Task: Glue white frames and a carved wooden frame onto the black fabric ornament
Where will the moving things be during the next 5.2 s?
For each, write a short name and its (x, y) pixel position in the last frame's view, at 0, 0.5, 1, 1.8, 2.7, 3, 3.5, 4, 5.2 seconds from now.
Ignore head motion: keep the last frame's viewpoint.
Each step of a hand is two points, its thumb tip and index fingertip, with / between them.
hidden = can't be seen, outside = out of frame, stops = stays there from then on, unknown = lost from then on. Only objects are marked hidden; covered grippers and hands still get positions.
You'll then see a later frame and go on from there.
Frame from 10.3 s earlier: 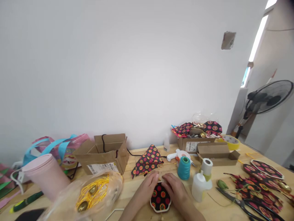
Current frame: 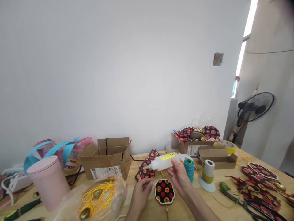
white glue bottle with yellow label: (164, 162) (173, 164) (174, 167) (171, 172) (170, 172) (171, 169) (172, 170) (169, 172) (169, 173)
left hand: (154, 179)/(154, 181) (158, 186)/(159, 193) (156, 182)/(158, 183) (155, 198)/(162, 201) (155, 200)/(164, 202) stops
right hand: (171, 158)/(171, 158) (170, 165)/(173, 161) (167, 171)/(172, 165) (164, 177)/(168, 169) (163, 179)/(168, 171) (164, 175)/(169, 168) (165, 174)/(168, 170) (162, 177)/(166, 174) (162, 178)/(165, 174)

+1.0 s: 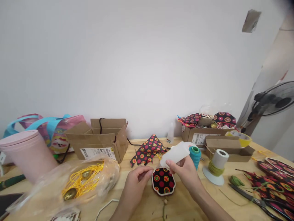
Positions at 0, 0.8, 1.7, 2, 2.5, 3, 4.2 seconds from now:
white glue bottle with yellow label: (175, 155) (171, 160) (169, 160) (171, 157) (172, 158) (169, 160) (168, 160)
left hand: (153, 170)/(154, 171) (150, 187)/(158, 190) (150, 188)/(160, 191) (151, 189)/(160, 194) (152, 189)/(160, 193) (153, 191)/(162, 193) (152, 190)/(160, 193)
right hand: (167, 158)/(173, 152) (162, 165)/(168, 157) (160, 167)/(167, 159) (162, 162)/(168, 156) (163, 162)/(167, 157) (160, 164)/(165, 161) (159, 165)/(164, 162)

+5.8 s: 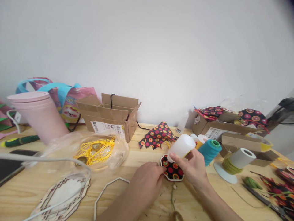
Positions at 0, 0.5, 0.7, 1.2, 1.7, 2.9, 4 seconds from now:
white glue bottle with yellow label: (181, 148) (181, 148) (181, 148) (183, 147) (202, 144) (206, 143) (204, 143)
left hand: (161, 174)/(167, 179) (161, 174)/(167, 177) (161, 173)/(167, 178) (161, 174)/(166, 180) (164, 164)/(168, 161) (163, 163)/(171, 161) (161, 164)/(170, 163)
right hand: (171, 152)/(176, 149) (170, 153)/(174, 149) (170, 152)/(175, 148) (170, 152)/(175, 148) (189, 143)/(194, 140) (194, 141)/(197, 138) (193, 141)/(196, 138)

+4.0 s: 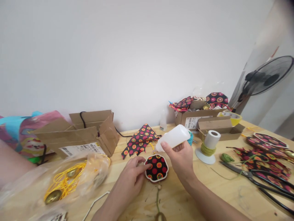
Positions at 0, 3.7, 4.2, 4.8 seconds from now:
white glue bottle with yellow label: (174, 139) (175, 142) (177, 140) (166, 144)
right hand: (162, 140)/(168, 135) (164, 144)/(170, 144) (164, 141)/(170, 136) (158, 148)/(163, 142)

